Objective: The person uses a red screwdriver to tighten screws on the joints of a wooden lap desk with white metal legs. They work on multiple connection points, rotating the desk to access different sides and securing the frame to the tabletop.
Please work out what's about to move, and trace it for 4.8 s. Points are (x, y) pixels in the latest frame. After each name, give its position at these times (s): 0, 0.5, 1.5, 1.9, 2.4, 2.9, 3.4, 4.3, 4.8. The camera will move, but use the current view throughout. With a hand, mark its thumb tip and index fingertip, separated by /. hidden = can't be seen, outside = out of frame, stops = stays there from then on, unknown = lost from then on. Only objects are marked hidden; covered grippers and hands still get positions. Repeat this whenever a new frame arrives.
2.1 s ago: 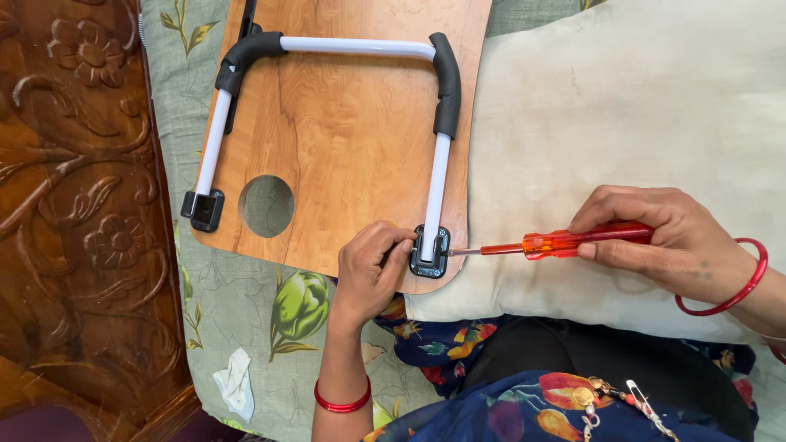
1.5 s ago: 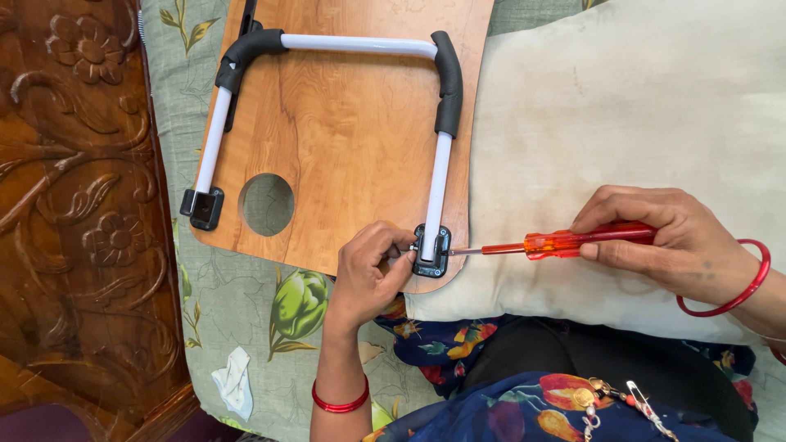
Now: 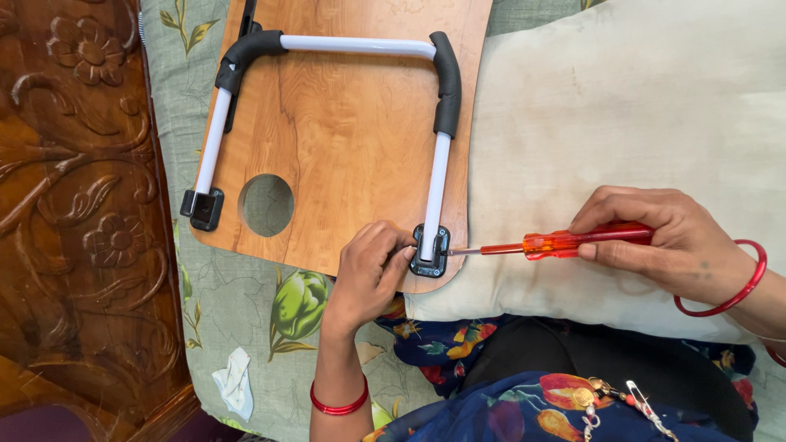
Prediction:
red screwdriver: (553, 244) (551, 244) (551, 244) (550, 242) (552, 240) (557, 243) (568, 245) (630, 39) (620, 40)
left hand: (412, 250)/(409, 246) (411, 244)/(407, 244) (410, 249)/(407, 246) (409, 237)/(405, 240) (410, 243)/(408, 239) (408, 243)/(412, 237) (420, 94)/(410, 54) (498, 14)/outside outside
right hand: (581, 251)/(577, 247) (586, 252)/(576, 248) (584, 249)/(574, 245) (579, 245)/(574, 243) (583, 241)/(578, 243) (585, 244)/(581, 244) (607, 250)/(600, 247) (686, 45)/(678, 32) (672, 46)/(662, 34)

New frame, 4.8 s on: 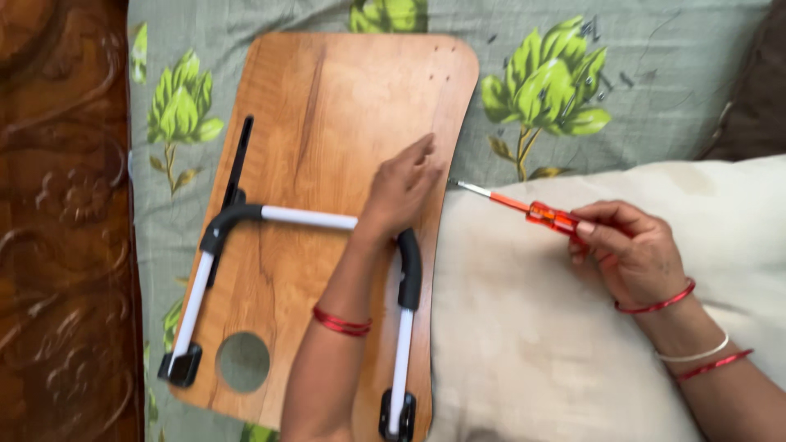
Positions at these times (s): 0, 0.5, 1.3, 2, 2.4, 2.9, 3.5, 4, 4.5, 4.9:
red screwdriver: (544, 215) (522, 299) (504, 335) (450, 355) (402, 362) (457, 336) (686, 145) (555, 209) (493, 353) (431, 383)
wooden lap desk with white legs: (325, 233) (325, 233) (343, 247) (320, 264) (317, 274) (309, 292) (326, 286) (326, 286) (292, 328) (285, 341)
left hand: (441, 164)/(430, 135) (355, 358)/(347, 323) (402, 433)/(379, 404) (398, 426)/(376, 402) (392, 427)/(378, 396) (386, 414)/(377, 390) (557, 283)/(547, 233) (399, 327)/(389, 298) (385, 385)/(378, 349) (385, 387)/(390, 354)
right hand: (586, 226)/(578, 215) (564, 310)/(561, 304) (545, 357)/(534, 342) (461, 402)/(454, 380) (415, 406)/(416, 384) (463, 387)/(457, 367) (620, 164)/(645, 154) (563, 245)/(564, 212) (512, 360)/(515, 328) (445, 375)/(438, 323)

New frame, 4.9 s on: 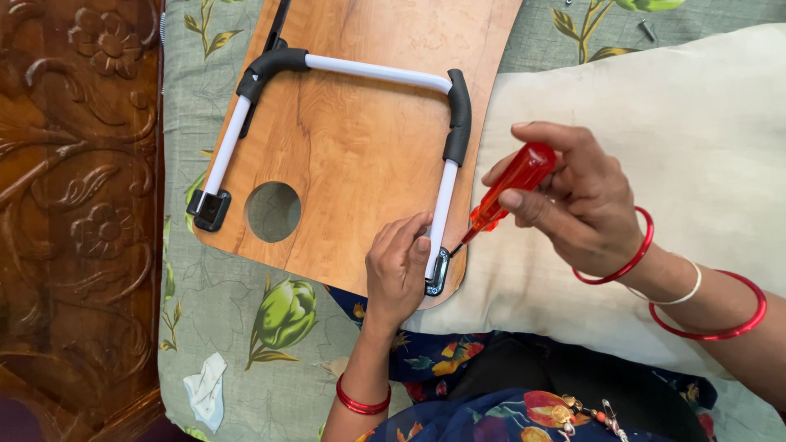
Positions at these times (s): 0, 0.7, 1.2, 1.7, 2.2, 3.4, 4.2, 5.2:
red screwdriver: (497, 203) (490, 203) (483, 226) (486, 222) (488, 219) (489, 218) (488, 219) (473, 245)
right hand: (513, 196)/(517, 137) (501, 198)/(508, 143) (490, 241)/(491, 183) (491, 233)/(495, 177) (496, 229)/(502, 173) (495, 225)/(503, 170) (498, 215)/(494, 184) (498, 207)/(465, 205)

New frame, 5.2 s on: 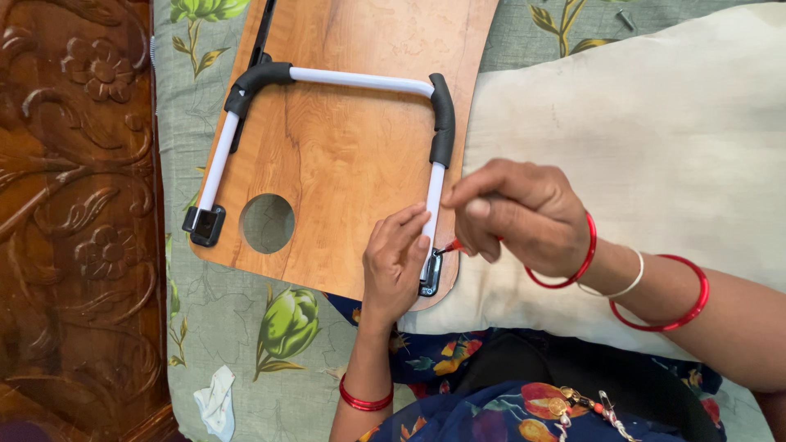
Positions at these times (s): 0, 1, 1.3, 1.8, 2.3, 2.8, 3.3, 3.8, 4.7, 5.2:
red screwdriver: (458, 243) (462, 250) (467, 220) (475, 244) (469, 237) (468, 233) (484, 229) (481, 227) (481, 227) (489, 220)
left hand: (427, 234)/(428, 213) (449, 260)/(455, 244) (449, 256)/(452, 241) (454, 265)/(456, 244) (452, 261)/(455, 243) (450, 257)/(452, 241) (451, 254)/(454, 243) (455, 261)/(457, 239) (448, 246)/(450, 239) (448, 244)/(446, 231)
right hand: (480, 204)/(448, 205) (466, 276)/(477, 248) (480, 248)/(497, 202) (486, 283)/(476, 228) (496, 253)/(479, 233) (490, 248)/(489, 231) (482, 240)/(476, 194) (462, 246)/(450, 212) (469, 209)/(476, 194) (484, 190)/(491, 183)

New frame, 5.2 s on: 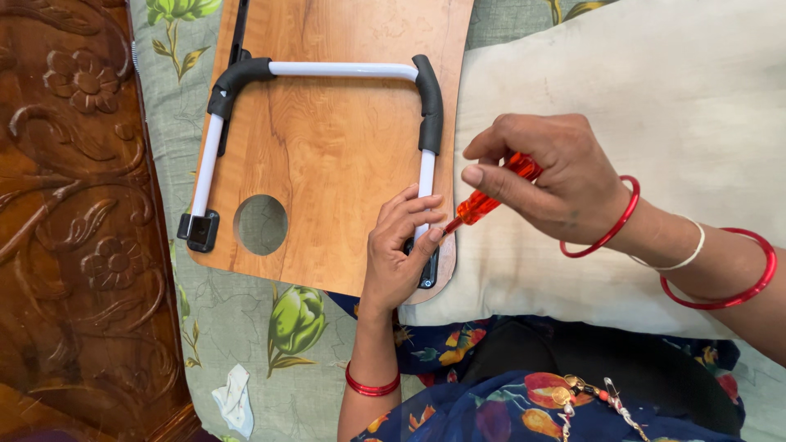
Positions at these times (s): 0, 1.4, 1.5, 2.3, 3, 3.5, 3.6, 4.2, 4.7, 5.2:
red screwdriver: (480, 204) (459, 213) (461, 216) (465, 206) (468, 198) (474, 204) (475, 205) (488, 183) stops
left hand: (444, 230)/(441, 218) (448, 239)/(449, 224) (448, 242)/(449, 227) (448, 239)/(450, 223) (447, 238)/(450, 227) (447, 236)/(448, 225) (446, 237)/(447, 223) (445, 231)/(442, 212) (441, 225)/(433, 194) (441, 225)/(427, 186)
right hand: (472, 174)/(480, 166) (469, 227)/(466, 201) (469, 232)/(463, 205) (473, 208)/(457, 178) (463, 215)/(454, 182) (459, 200)/(467, 175) (463, 188)/(471, 169) (483, 146)/(489, 141) (477, 153)/(484, 149) (470, 186)/(475, 154)

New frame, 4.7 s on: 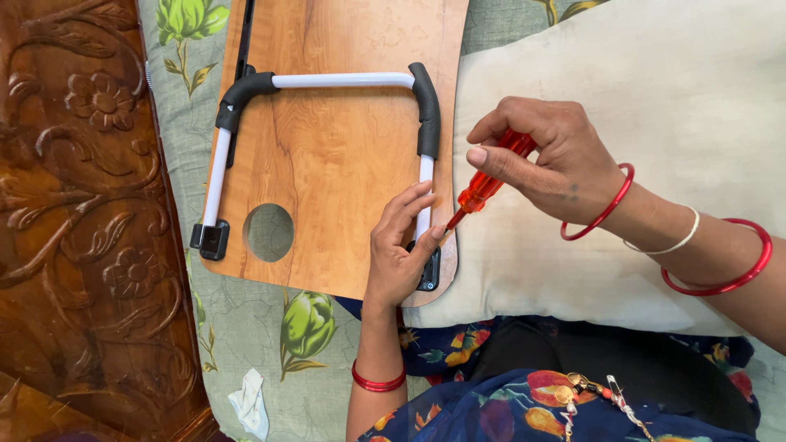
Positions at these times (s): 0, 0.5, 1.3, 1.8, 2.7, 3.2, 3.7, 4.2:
red screwdriver: (483, 187) (480, 186) (467, 201) (472, 205) (474, 204) (476, 211) (479, 203) (487, 190)
left hand: (444, 226)/(435, 196) (444, 226)/(430, 189) (453, 244)/(456, 225) (452, 243)/(455, 226) (432, 229)/(447, 222) (432, 228)/(443, 235) (437, 227)/(443, 235) (440, 227)/(442, 235)
right hand: (474, 155)/(482, 151) (467, 188)/(471, 156) (472, 212)/(458, 180) (480, 201)/(460, 168) (491, 207)/(479, 180) (498, 216)/(486, 207) (494, 202)/(498, 198) (494, 164)/(506, 171)

